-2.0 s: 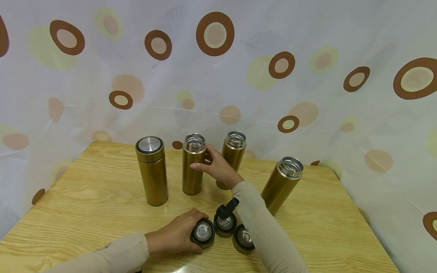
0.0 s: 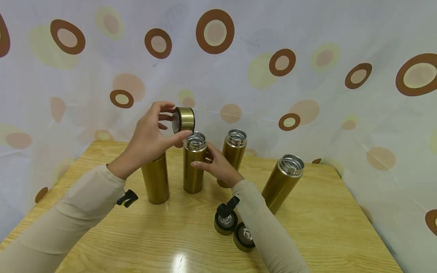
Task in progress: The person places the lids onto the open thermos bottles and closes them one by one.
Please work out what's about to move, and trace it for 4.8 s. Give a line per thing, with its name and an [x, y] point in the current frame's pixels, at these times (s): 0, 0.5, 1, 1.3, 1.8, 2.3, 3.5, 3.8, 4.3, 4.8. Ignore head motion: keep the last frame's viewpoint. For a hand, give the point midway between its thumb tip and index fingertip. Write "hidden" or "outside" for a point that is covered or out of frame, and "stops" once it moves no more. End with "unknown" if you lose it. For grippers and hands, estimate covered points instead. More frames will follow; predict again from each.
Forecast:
gold thermos lid with steel top: [184, 121] [192, 125] [198, 134] stops
left hand: [189, 119] [203, 124] [211, 133] [210, 137] [209, 132] [207, 136] [210, 137] [209, 137] [212, 133] [207, 142]

